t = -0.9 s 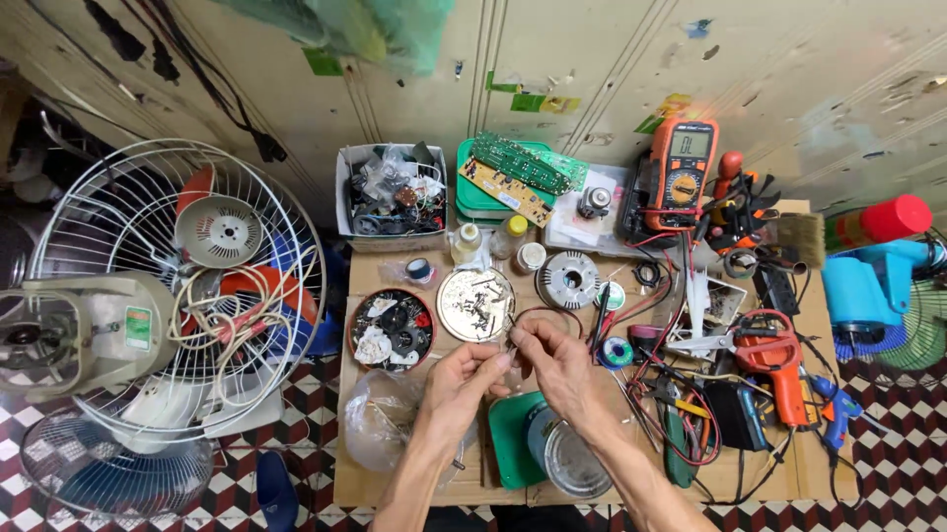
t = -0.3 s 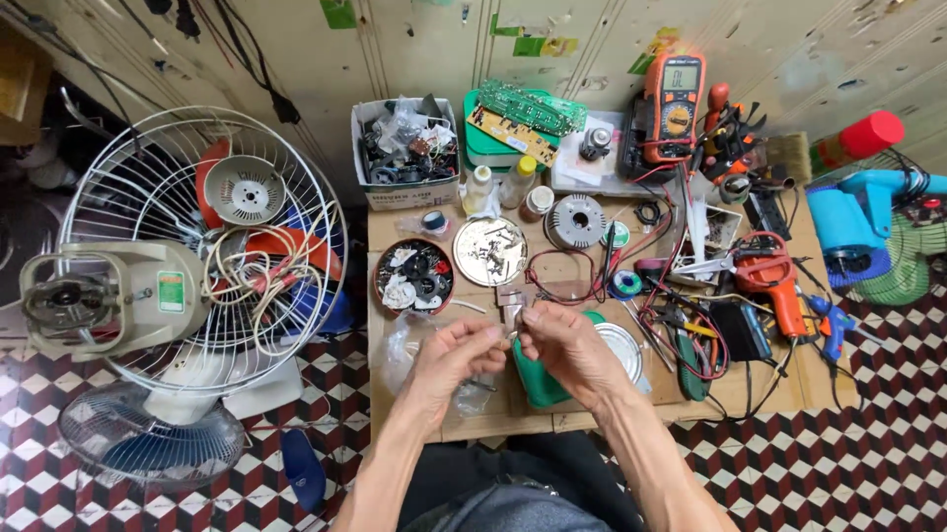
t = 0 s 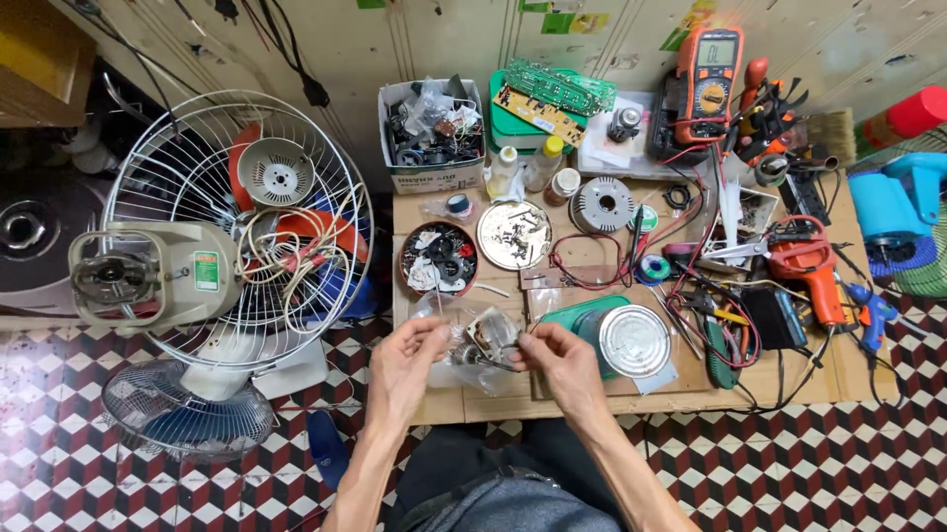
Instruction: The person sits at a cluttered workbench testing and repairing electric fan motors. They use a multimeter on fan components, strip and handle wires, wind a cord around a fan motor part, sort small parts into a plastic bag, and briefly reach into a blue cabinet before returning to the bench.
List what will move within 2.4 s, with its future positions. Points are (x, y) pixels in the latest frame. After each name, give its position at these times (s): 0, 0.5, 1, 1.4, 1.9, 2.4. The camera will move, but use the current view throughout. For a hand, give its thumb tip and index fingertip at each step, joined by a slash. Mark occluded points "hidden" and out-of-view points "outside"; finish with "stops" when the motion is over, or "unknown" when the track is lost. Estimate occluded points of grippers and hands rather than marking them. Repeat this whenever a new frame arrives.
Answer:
small component with thin wire leads: (507, 349) (485, 362) (493, 347) (469, 323) hidden hidden
clear plastic bag of small parts: (466, 341) (466, 341) (466, 341) (466, 341) (476, 338) (475, 318)
left hand: (445, 330)/(448, 322) (452, 374)/(457, 363) (475, 362)/(485, 359) (430, 330)/(395, 311) (442, 342)/(431, 346) (511, 285)/(512, 281)
right hand: (526, 337)/(521, 342) (508, 364)/(505, 353) (512, 348)/(502, 344) (485, 331)/(479, 323) (475, 342)/(472, 325) (563, 354)/(559, 344)

